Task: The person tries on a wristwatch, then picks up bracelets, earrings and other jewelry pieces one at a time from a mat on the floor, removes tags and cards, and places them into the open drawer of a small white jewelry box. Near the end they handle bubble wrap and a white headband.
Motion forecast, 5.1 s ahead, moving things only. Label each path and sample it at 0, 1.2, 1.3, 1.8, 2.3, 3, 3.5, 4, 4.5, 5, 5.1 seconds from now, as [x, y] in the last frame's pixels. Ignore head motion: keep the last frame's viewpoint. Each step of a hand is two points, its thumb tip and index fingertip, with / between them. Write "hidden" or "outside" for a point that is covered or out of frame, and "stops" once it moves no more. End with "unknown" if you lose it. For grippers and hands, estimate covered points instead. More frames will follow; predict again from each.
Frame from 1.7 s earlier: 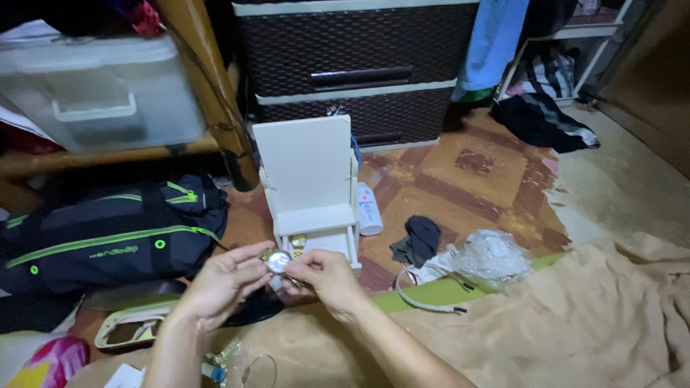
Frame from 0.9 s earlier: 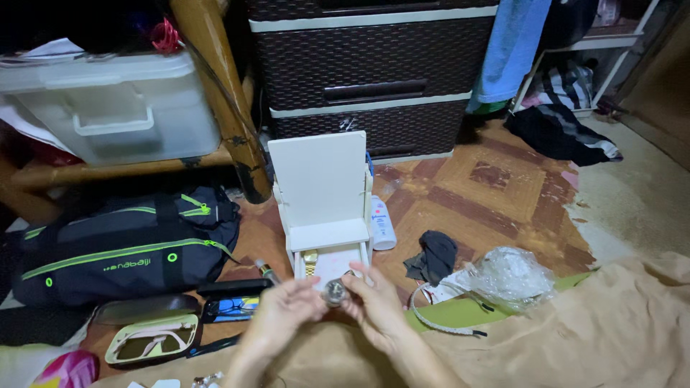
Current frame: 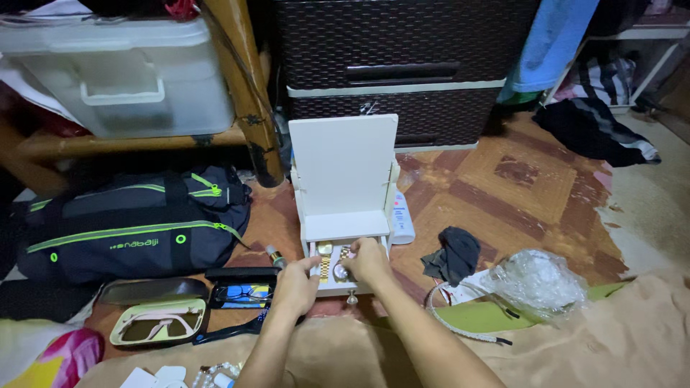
pink and white charm bracelet: hidden outside outside outside [291, 366] [315, 353] [349, 340] [351, 302] [369, 261] stops
lavender bead bracelet: hidden outside outside outside [257, 385] hidden hidden hidden [298, 330] [334, 277] [335, 272]
thin silver chain necklace: hidden hidden hidden hidden outside [319, 379] [325, 386] outside outside stops
left hand: [316, 277]/[318, 259] [223, 366]/[213, 363] [227, 387]/[216, 369] [218, 387]/outside [242, 354]/[256, 350] [304, 371]/[304, 345] [318, 337]/[316, 332] [321, 361]/[315, 349] [301, 312]/[305, 298] [319, 262]/[324, 253] [322, 258]/[325, 248]
right hand: [345, 264]/[356, 251] [318, 283]/[317, 275] [315, 287]/[313, 281] [264, 368]/[253, 348] [282, 351]/[279, 361] [304, 321]/[299, 339] [338, 307]/[336, 324] [365, 290]/[356, 297] [369, 264]/[372, 261] [358, 251]/[352, 247] [348, 269]/[337, 258]

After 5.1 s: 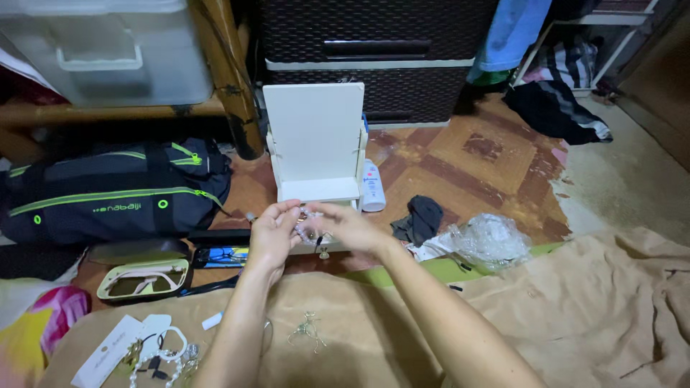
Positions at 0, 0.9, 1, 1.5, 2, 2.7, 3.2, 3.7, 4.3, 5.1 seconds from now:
lavender bead bracelet: [307, 224] [326, 225] [326, 225] [326, 225] [326, 225] hidden hidden hidden hidden hidden
small clear plastic pouch: [218, 326] [218, 326] [218, 326] [247, 327] [247, 312] [325, 221] stops
thin metal bangle: [264, 335] [264, 335] [264, 335] [264, 335] [264, 335] [256, 340] [293, 267] [330, 223] hidden hidden
left hand: [295, 210]/[298, 203] [257, 261]/[256, 249] [250, 265]/[249, 253] [259, 332]/[244, 322] [248, 308]/[250, 308] [254, 327]/[242, 332] [266, 268]/[271, 266] [212, 309]/[217, 300] [234, 330]/[230, 319] [234, 357]/[246, 342]
right hand: [318, 220]/[309, 212] [336, 199]/[340, 187] [338, 202]/[340, 191] [329, 227]/[331, 220] [266, 295]/[265, 280] [332, 205]/[345, 192] [298, 248]/[298, 244] [340, 204]/[350, 188] [317, 242]/[311, 241] [326, 205]/[338, 196]

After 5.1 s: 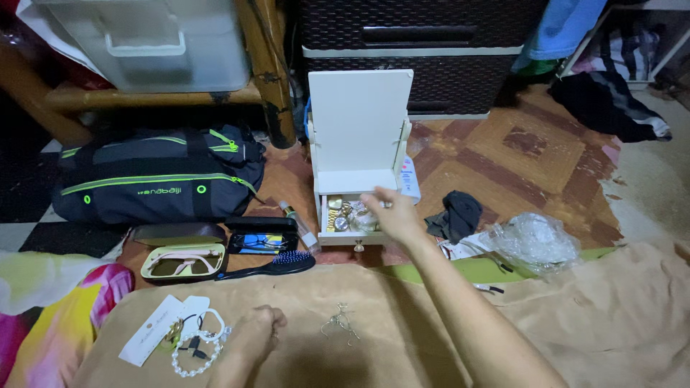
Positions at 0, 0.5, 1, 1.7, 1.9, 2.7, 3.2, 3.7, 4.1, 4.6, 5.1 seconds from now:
thin silver chain necklace: [341, 322] [341, 322] [341, 322] [341, 322] [341, 322] [335, 304] [336, 252] [333, 254] [342, 236] [353, 239] [372, 211]
small metal earring: [276, 330] [304, 282] [328, 238] [352, 212] [341, 217] hidden hidden hidden hidden hidden hidden
white tube with blue cap: [256, 308] [256, 308] [256, 308] [256, 308] [263, 321] [310, 326] stops
left hand: [268, 339]/[278, 326] [293, 281]/[301, 275] [321, 241]/[323, 227] [269, 273]/[268, 269] [265, 332]/[261, 322] [309, 313]/[315, 304] [340, 276]/[346, 240] [334, 245]/[343, 249] [337, 243]/[343, 239] [352, 271]/[355, 264] [320, 274]/[321, 264]
right hand: [364, 196]/[376, 188] [311, 289]/[304, 270] [332, 246]/[332, 237] [353, 211]/[356, 207] [342, 221]/[344, 218] [335, 290]/[334, 290] [339, 236]/[332, 238] [343, 234]/[333, 233] [345, 217]/[341, 221] [354, 203]/[347, 205] [370, 187]/[368, 182]

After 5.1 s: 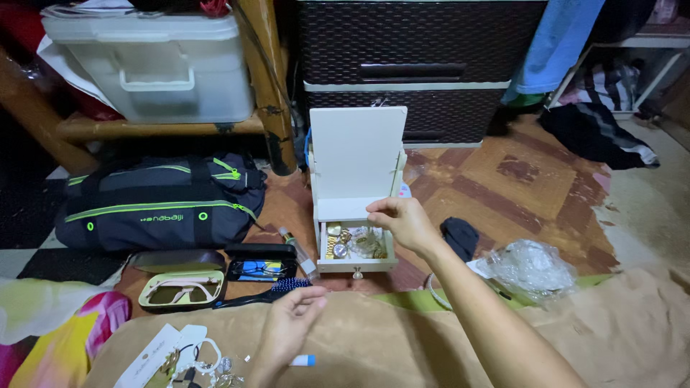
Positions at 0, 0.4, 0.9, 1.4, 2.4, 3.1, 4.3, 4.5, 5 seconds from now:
thin gold chain: [229, 377] [229, 377] [229, 377] [229, 377] [229, 377] [229, 377] [305, 302] [323, 282] [355, 292]
left hand: [322, 304]/[323, 294] [267, 313]/[267, 303] [352, 235]/[351, 226] [363, 247]/[360, 251] [298, 260]/[296, 253] [245, 336]/[249, 333] [316, 289]/[312, 287] [332, 290]/[320, 264] [361, 295]/[357, 299]
right hand: [371, 217]/[369, 212] [372, 227]/[371, 222] [355, 229]/[353, 225] [380, 231]/[383, 227] [383, 226]/[381, 221] [362, 265]/[357, 256] [312, 278]/[313, 279] [332, 274]/[334, 281] [354, 292]/[357, 291]

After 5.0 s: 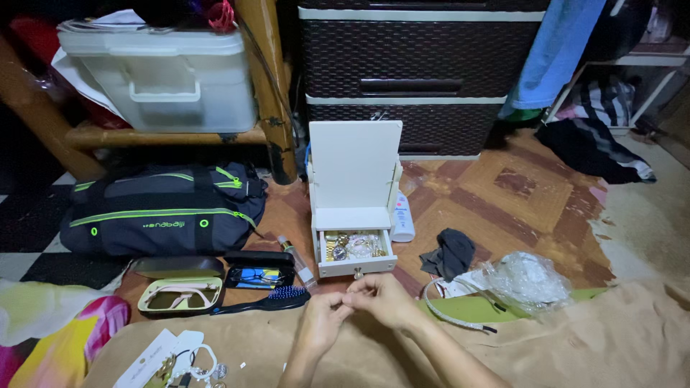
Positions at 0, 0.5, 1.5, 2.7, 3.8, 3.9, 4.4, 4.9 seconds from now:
thin gold chain: [347, 300] [355, 262] [361, 244] [371, 251] hidden hidden hidden hidden
white pearl bracelet: outside outside outside outside outside outside [252, 324] [326, 250]
white plastic ring hook: [202, 360] [202, 360] [202, 360] [202, 360] [220, 352] [227, 346] [249, 346] [249, 346]
white card with gold rings: [147, 360] [147, 360] [147, 360] [147, 360] [147, 360] [147, 360] [147, 360] [166, 335]
left hand: [354, 304]/[351, 307] [359, 288]/[360, 291] [345, 270]/[343, 257] [306, 293]/[306, 278] [193, 375]/[196, 363] [195, 369]/[198, 359] [225, 330]/[224, 310] [156, 336]/[150, 336]
right hand: [347, 300]/[350, 299] [360, 237]/[358, 238] [372, 232]/[368, 232] [373, 235]/[375, 232] [226, 371]/[221, 363] [232, 365]/[229, 355] [266, 299]/[266, 301] [337, 247]/[336, 253]

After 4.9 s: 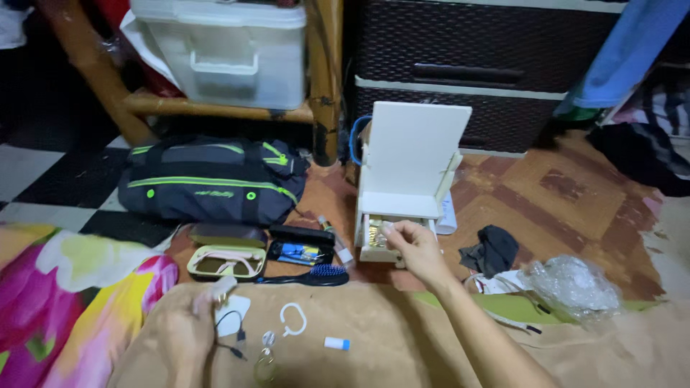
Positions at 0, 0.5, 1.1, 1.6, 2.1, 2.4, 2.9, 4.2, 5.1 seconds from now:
white pearl bracelet: [386, 231] [446, 212] [453, 205] [458, 209] [463, 206] [461, 205] [460, 206] [431, 205] hidden
white card with gold rings: [216, 293] [322, 284] [339, 282] [391, 321] stops
left hand: [207, 293]/[201, 292] [316, 282]/[320, 282] [334, 289]/[336, 279] [367, 300]/[369, 295] [418, 240]/[410, 236] [410, 235]/[405, 235] [404, 226]/[410, 221] [397, 216]/[393, 211] [388, 221]/[401, 224]
right hand: [387, 229]/[383, 236] [444, 218]/[443, 215] [458, 206]/[459, 205] [458, 207]/[457, 202] [454, 209]/[451, 205] [457, 210]/[454, 204] [457, 208]/[455, 201] [433, 208]/[430, 199] [400, 232]/[397, 223]

